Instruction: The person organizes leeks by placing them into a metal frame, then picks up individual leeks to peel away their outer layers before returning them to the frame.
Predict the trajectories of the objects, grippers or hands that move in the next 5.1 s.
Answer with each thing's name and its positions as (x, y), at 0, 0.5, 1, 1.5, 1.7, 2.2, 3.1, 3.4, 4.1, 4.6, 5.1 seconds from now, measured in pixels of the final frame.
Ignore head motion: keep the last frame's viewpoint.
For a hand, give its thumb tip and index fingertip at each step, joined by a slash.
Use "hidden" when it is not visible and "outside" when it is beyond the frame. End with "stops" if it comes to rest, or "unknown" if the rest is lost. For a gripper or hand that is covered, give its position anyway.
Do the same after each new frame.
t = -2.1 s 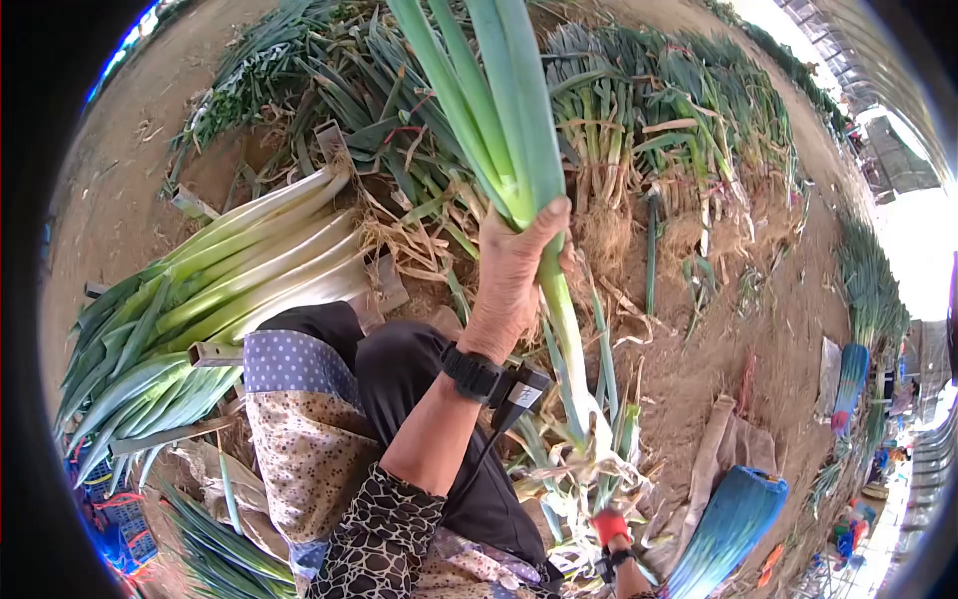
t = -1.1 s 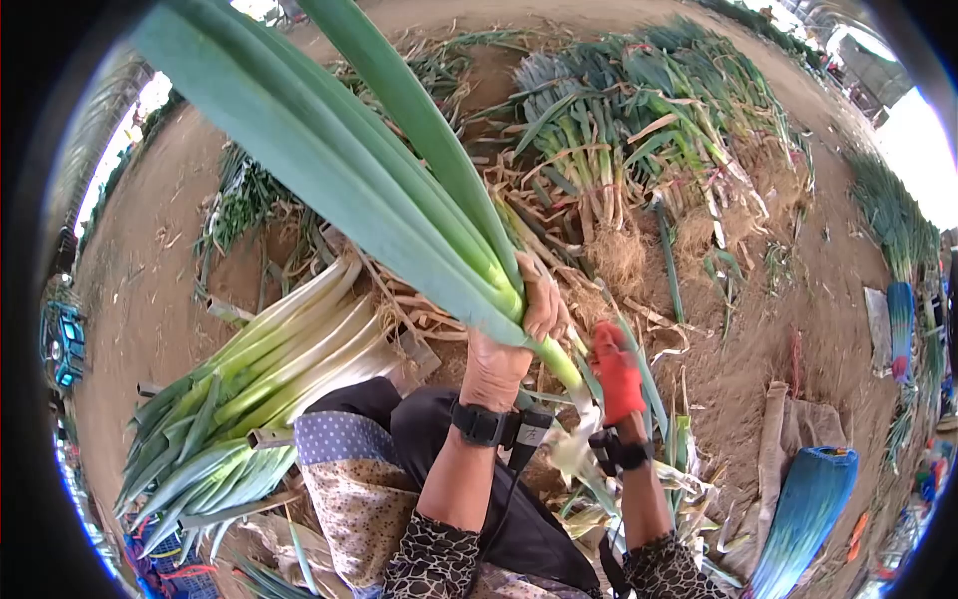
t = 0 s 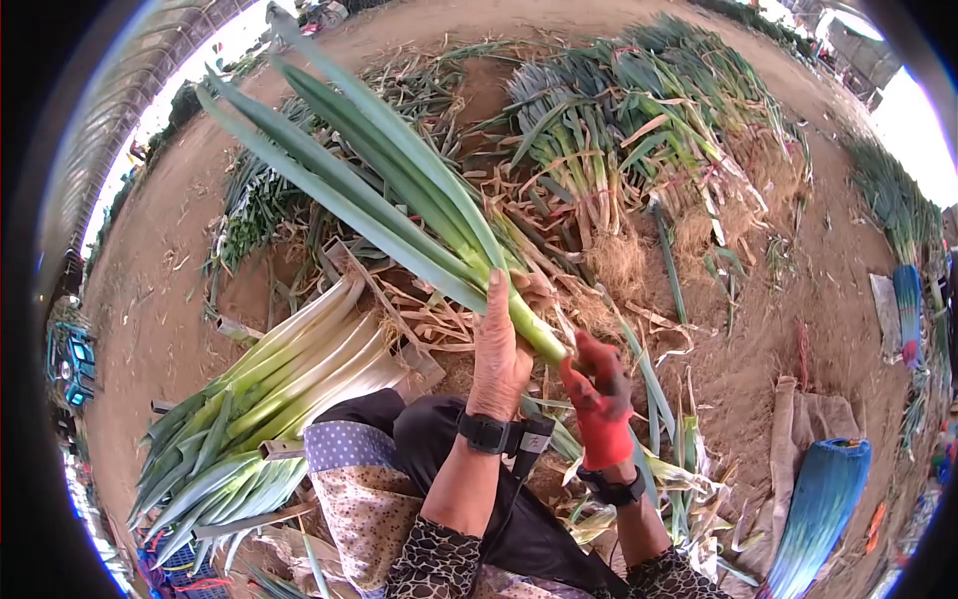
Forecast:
thick leek with long white stalk: (486, 277) (465, 276) (486, 287) (492, 300) (497, 304) (483, 296) (483, 281) (502, 273) (492, 286) (427, 285) (458, 302)
left hand: (490, 274)/(519, 281) (458, 266)/(503, 298) (470, 277)/(526, 318) (449, 288)/(524, 335) (452, 281)/(523, 326) (413, 276)/(490, 316) (496, 272)/(497, 267) (485, 270)/(489, 267) (474, 264)/(476, 266) (410, 248)/(421, 255) (432, 268)/(455, 280)
right hand: (562, 368)/(578, 341) (616, 365)/(612, 375) (613, 372)/(629, 339) (576, 345)/(580, 326) (572, 393)/(566, 368) (631, 461)/(631, 471) (595, 398)/(601, 399) (633, 490)/(637, 493) (614, 469)/(620, 447) (646, 549)/(650, 533) (594, 407)/(602, 386)

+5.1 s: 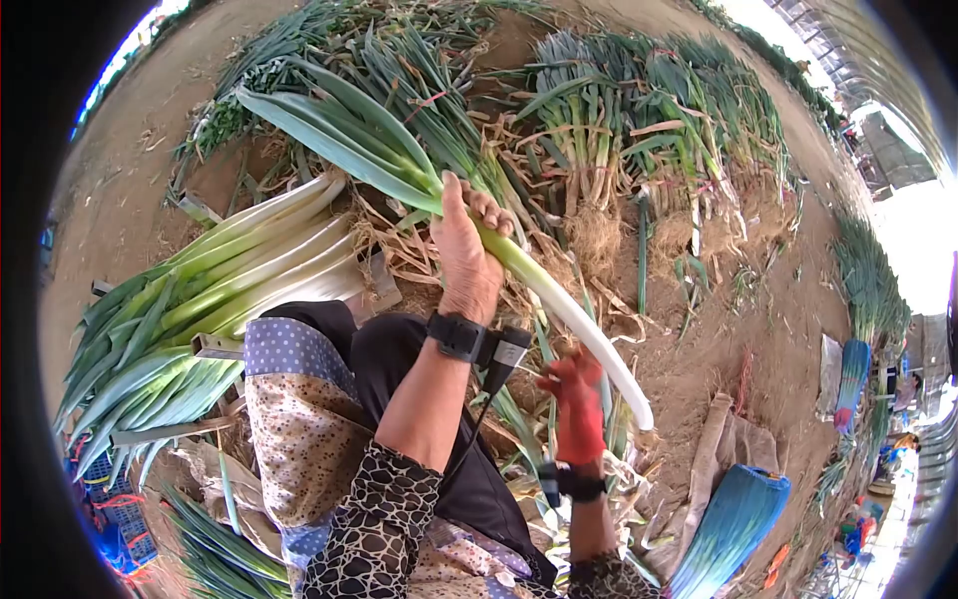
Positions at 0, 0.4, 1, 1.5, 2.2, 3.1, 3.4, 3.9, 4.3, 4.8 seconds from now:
thick leek with long white stalk: (461, 214) (440, 200) (487, 197) (425, 189) (360, 166) (125, 305) (70, 362) hidden hidden hidden
left hand: (446, 170)/(464, 190) (434, 159)/(442, 178) (509, 191)/(520, 196) (453, 178)/(472, 181) (351, 186)/(374, 194) (117, 294)/(121, 292) unknown
right hand: (567, 360)/(575, 343) (550, 443)/(552, 437) (529, 265)/(547, 243) (590, 485)/(601, 465) (490, 390)/(486, 377) (273, 236)/(258, 204) (182, 326)/(155, 280) (370, 298)/(370, 268) (565, 381)/(576, 364) (536, 372)/(535, 369)

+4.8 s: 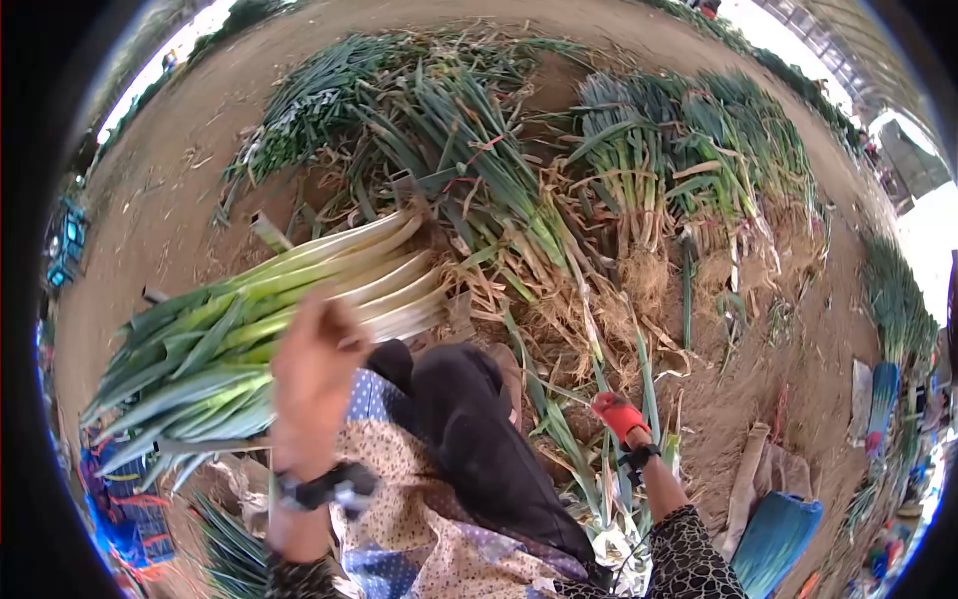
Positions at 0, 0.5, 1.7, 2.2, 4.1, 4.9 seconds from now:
slender leek with bent leaf: (569, 255) (574, 171) (705, 297) (781, 132) (582, 232) (609, 244)
long green leek leaf: hidden hidden hidden hidden (498, 228) (497, 266)
left hand: (316, 297)/(329, 296) (607, 251)/(608, 257) (719, 341)/(716, 365) (674, 301)/(667, 334) (574, 220)/(604, 231) (602, 237)/(605, 228)
right hand: (595, 403)/(594, 400) (540, 336)/(549, 335) (722, 501)/(722, 496) (683, 381)/(696, 374) (700, 448)/(700, 440) (656, 377)/(658, 353)

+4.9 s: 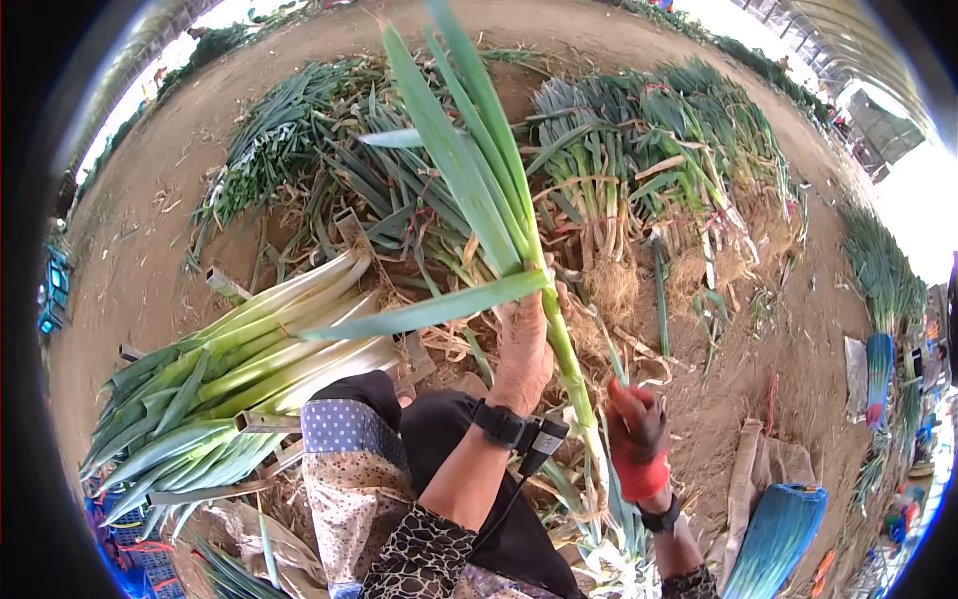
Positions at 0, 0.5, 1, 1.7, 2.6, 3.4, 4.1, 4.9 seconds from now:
slender leek with bent leaf: (539, 277) (573, 296) (529, 290) (503, 291) (508, 319) (527, 302) (462, 299) (494, 325)
long green leek leaf: (427, 311) (452, 229) (696, 322) stops
left hand: (531, 270)/(541, 256) (569, 289)/(577, 276) (542, 268)/(550, 271) (497, 259)/(511, 271) (505, 274)/(514, 298) (521, 265)/(562, 282) (427, 250)/(492, 273) (424, 252)/(486, 273)
right hand: (615, 410)/(612, 386) (619, 269)/(616, 251) (576, 392)/(597, 346) (635, 506)/(637, 510) (604, 382)/(626, 358) (604, 406)/(603, 391) (640, 507)/(640, 519) (639, 501)/(621, 491)

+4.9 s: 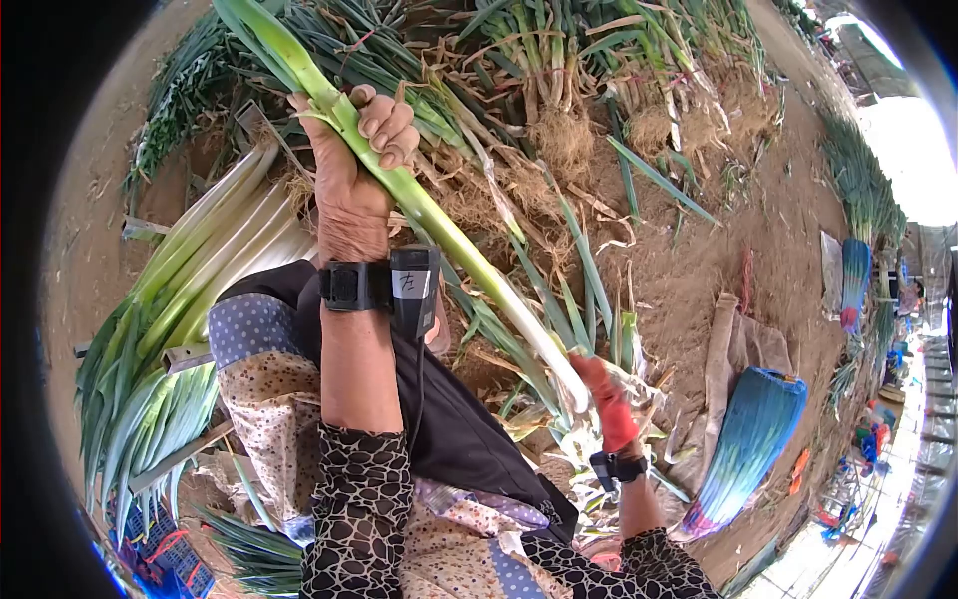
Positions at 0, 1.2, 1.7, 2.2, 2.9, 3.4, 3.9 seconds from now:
slender leek with bent leaf: (382, 162) (322, 144) (95, 314) (101, 506) outside hidden hidden
left hand: (285, 97)/(360, 98) (250, 132)/(353, 92) (75, 324)/(87, 284) unknown
right hand: (609, 378)/(587, 367) (532, 352)/(577, 283) (513, 313)/(508, 329) (233, 483)/(173, 464) (520, 283)/(525, 255) (533, 297)/(535, 284) (486, 323)/(491, 310)

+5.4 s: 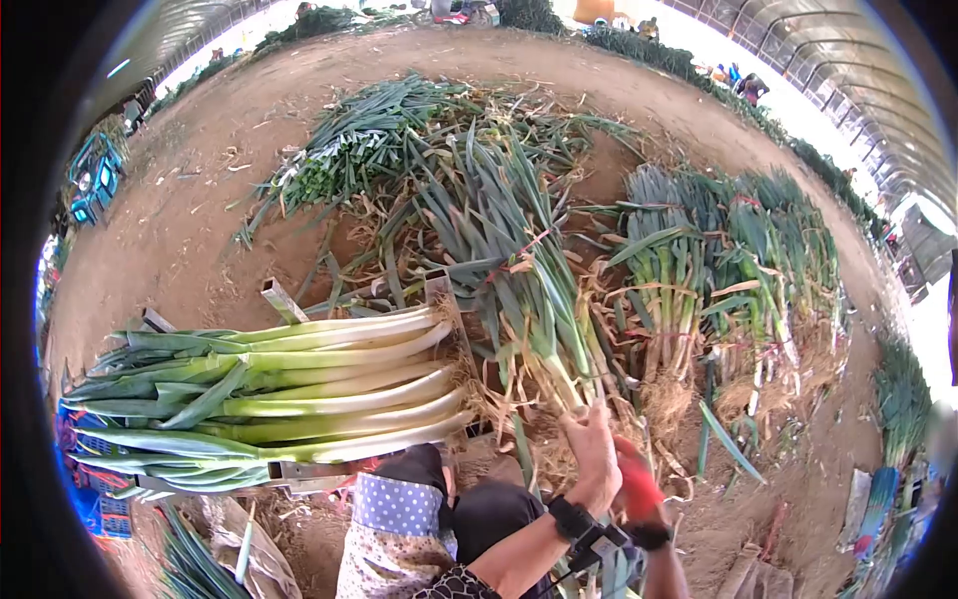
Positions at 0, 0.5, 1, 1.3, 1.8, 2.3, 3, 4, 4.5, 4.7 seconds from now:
large leek with fanned leaves: (542, 344) (732, 516) (748, 492) (756, 472) (734, 430) (690, 482) (675, 449) (706, 482) (671, 462) (668, 459)
left hand: (595, 404)/(591, 410) (726, 504)/(727, 518) (719, 486)/(714, 454) (712, 472)/(704, 451) (685, 445)/(660, 435) (678, 439)/(676, 426) (669, 435)/(668, 430) (701, 475)/(697, 454) (675, 438)/(675, 426) (661, 427)/(668, 424)
right hand: (606, 459)/(609, 445) outside outside/(651, 591) (631, 590)/(659, 576) (655, 574)/(681, 563) (643, 547)/(674, 524) outside (807, 511)/(802, 509) (705, 562)/(717, 546) (689, 515)/(684, 502)

